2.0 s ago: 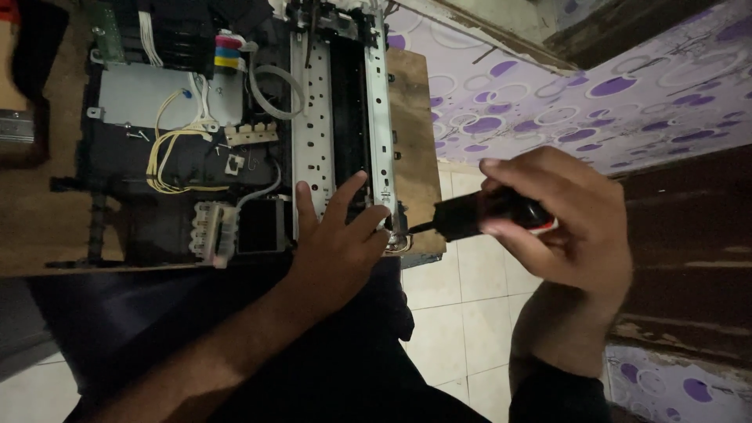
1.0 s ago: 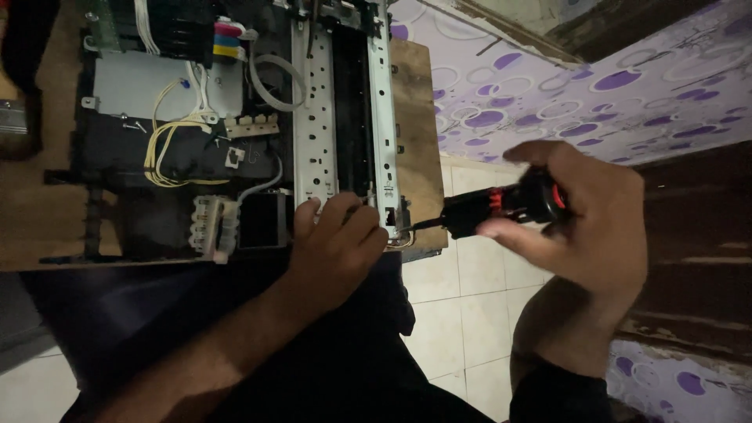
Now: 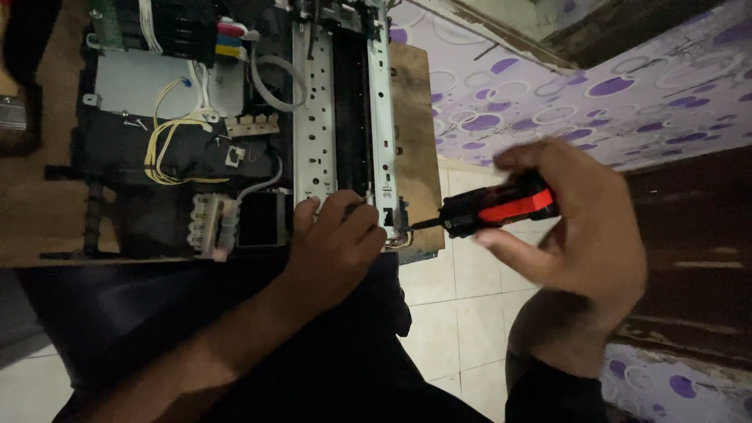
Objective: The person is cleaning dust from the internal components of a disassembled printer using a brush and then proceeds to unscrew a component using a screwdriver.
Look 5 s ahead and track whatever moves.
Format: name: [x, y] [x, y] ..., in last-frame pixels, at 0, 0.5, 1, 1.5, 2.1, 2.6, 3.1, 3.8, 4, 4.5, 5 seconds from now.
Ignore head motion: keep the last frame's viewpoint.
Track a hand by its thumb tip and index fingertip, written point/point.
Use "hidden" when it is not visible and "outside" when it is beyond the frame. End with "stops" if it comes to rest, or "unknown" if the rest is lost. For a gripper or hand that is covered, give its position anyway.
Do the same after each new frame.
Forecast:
black and red multi-bit screwdriver: [485, 208] [483, 208] [482, 201] [486, 211] [482, 212] [485, 214] [453, 286] outside outside outside outside
left hand: [376, 232]/[374, 235] [376, 228]/[373, 234] [376, 232]/[375, 235] [375, 231]/[372, 234] [377, 227]/[374, 234] [381, 234]/[375, 235] [392, 320]/[386, 256] outside outside [24, 168]/outside outside
right hand: [484, 236]/[501, 167] [483, 230]/[496, 169] [477, 220]/[507, 153] [474, 231]/[505, 202] [461, 232]/[497, 196] [467, 238]/[501, 200] [473, 329]/[501, 269] [372, 263]/[384, 171] [377, 258]/[383, 182] [367, 263]/[371, 190] [378, 252]/[385, 195]

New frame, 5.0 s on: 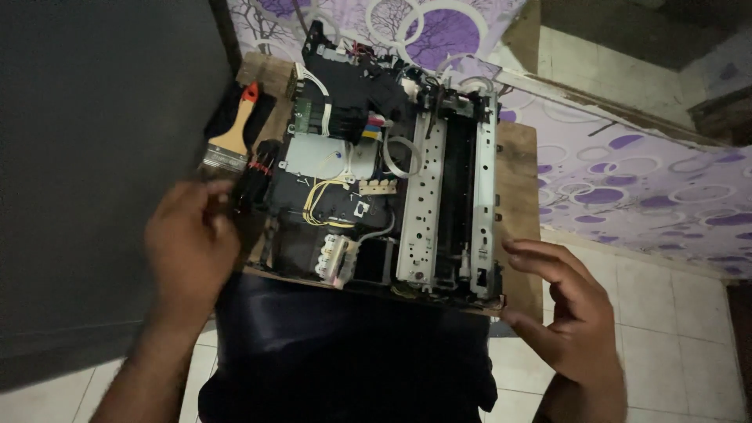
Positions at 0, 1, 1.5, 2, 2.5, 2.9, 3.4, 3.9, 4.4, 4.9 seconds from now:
small square metal bracket: [361, 209] [361, 209] [361, 209] [359, 214] [366, 226] [404, 241] [453, 261] [503, 282] [505, 290] [503, 291]
left hand: [214, 226]/[227, 188] [239, 211]/[260, 185] [308, 218]/[321, 190] [359, 223]/[367, 203] [373, 228]/[377, 224] [501, 287]/[502, 275] [538, 286]/[540, 276] [502, 283]/[508, 266] [495, 293]/[493, 273] [499, 304]/[492, 284]
right hand: [497, 316]/[510, 266] [510, 293]/[520, 292] [505, 294]/[517, 293] [501, 293]/[517, 290] [499, 303]/[508, 299] [484, 288]/[500, 269] [529, 290]/[536, 280] [515, 289]/[514, 278] [514, 290]/[514, 284] [511, 289]/[512, 285]

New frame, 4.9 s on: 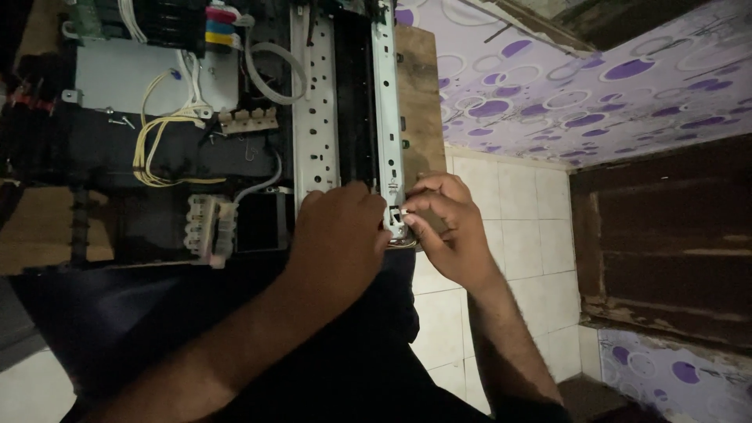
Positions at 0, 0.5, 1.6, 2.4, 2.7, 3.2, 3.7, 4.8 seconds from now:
small square metal bracket: [398, 214] [402, 216] [399, 213] [403, 199] [401, 200] [401, 204] [403, 204] [401, 194]
right hand: [401, 216]/[401, 211] [400, 217]/[400, 212] [402, 216]/[402, 212] [412, 217]/[409, 208] [411, 219]/[409, 211] [408, 223]/[408, 216] [408, 227]/[409, 218] [404, 226]/[409, 189]

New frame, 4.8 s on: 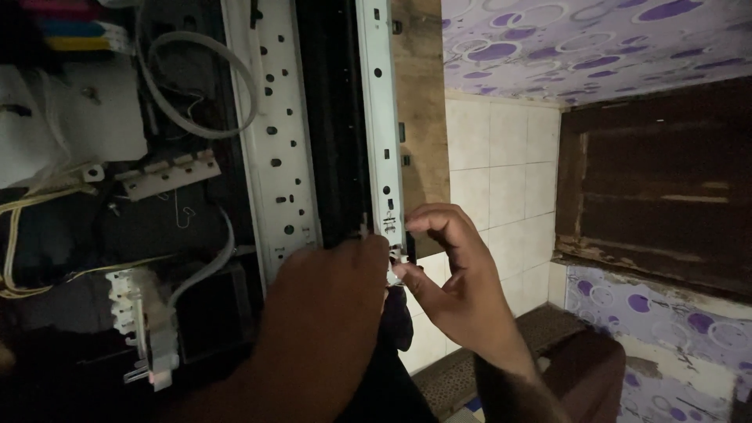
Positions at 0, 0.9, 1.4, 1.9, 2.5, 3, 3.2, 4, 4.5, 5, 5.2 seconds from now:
black and red multi-bit screwdriver: hidden hidden hidden outside outside outside hidden [375, 349] [437, 340] [475, 317] [478, 307]
small square metal bracket: [396, 257] [360, 271] [360, 271] [360, 271] [360, 271] [360, 271] [360, 271] hidden hidden hidden hidden
left hand: [373, 287]/[372, 265] [331, 350]/[329, 299] [252, 368]/[231, 326] outside outside outside outside outside outside outside outside
right hand: [397, 273]/[405, 231] [433, 279]/[436, 240] [390, 270]/[385, 259] [394, 254]/[406, 223] [387, 257]/[402, 223] [404, 259]/[423, 228] [407, 270]/[431, 239] [341, 332]/[332, 251] [403, 381]/[391, 273] [446, 349]/[437, 254] [453, 338]/[445, 243]

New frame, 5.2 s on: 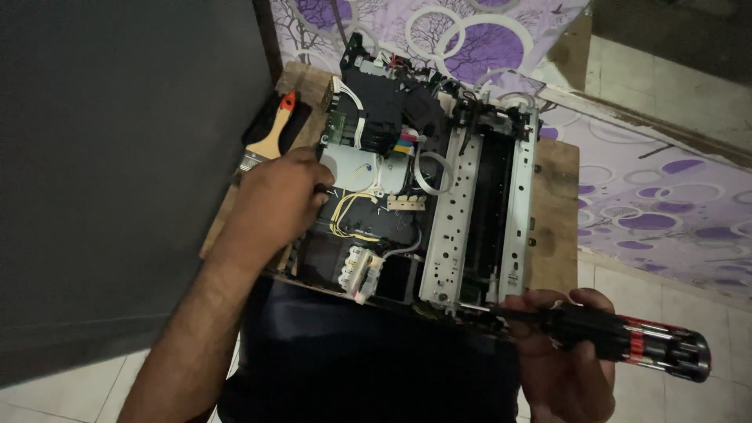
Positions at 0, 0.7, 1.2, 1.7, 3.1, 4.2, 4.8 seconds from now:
black and red multi-bit screwdriver: [605, 335] [601, 333] [611, 338] [640, 348] [644, 327] [669, 323] [680, 327]
small silver screw: hidden [327, 193] [301, 199] [384, 250] [481, 281] [505, 286] [539, 291]
left hand: [314, 200]/[323, 183] [319, 203]/[322, 194] [297, 205]/[298, 198] [377, 262]/[392, 242] [479, 294]/[484, 278] [497, 289]/[512, 267] [521, 321]/[548, 307]
right hand: [585, 344]/[580, 288] [580, 340]/[575, 285] [591, 350]/[589, 294] [615, 352]/[614, 302] [599, 331]/[618, 274] [625, 326]/[633, 280] [631, 333]/[644, 291]

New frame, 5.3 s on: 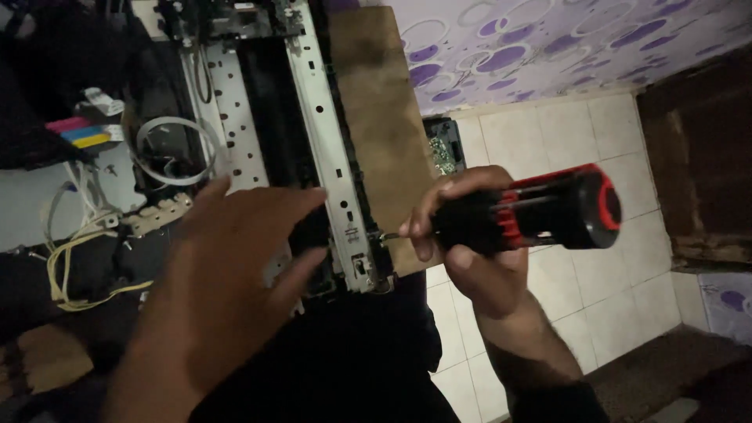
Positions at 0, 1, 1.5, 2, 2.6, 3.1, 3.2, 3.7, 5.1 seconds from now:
black and red multi-bit screwdriver: [499, 220] [452, 204] [437, 220] [424, 233] [418, 228] [404, 232] [408, 230] [398, 244] [396, 231]
left hand: [314, 265]/[318, 199] [321, 269]/[317, 219] [331, 276]/[334, 219] [385, 270]/[384, 234] [382, 258]/[391, 230] [382, 255]/[385, 237] [377, 262]/[387, 232] [403, 269]/[397, 215] [422, 278]/[412, 212]
right hand: [454, 253]/[454, 194] [407, 242]/[406, 187] [387, 261]/[391, 203] [374, 280]/[395, 195] [371, 264]/[412, 197] [392, 282]/[398, 195] [381, 289]/[414, 200] [371, 285]/[407, 212] [363, 287]/[401, 216]

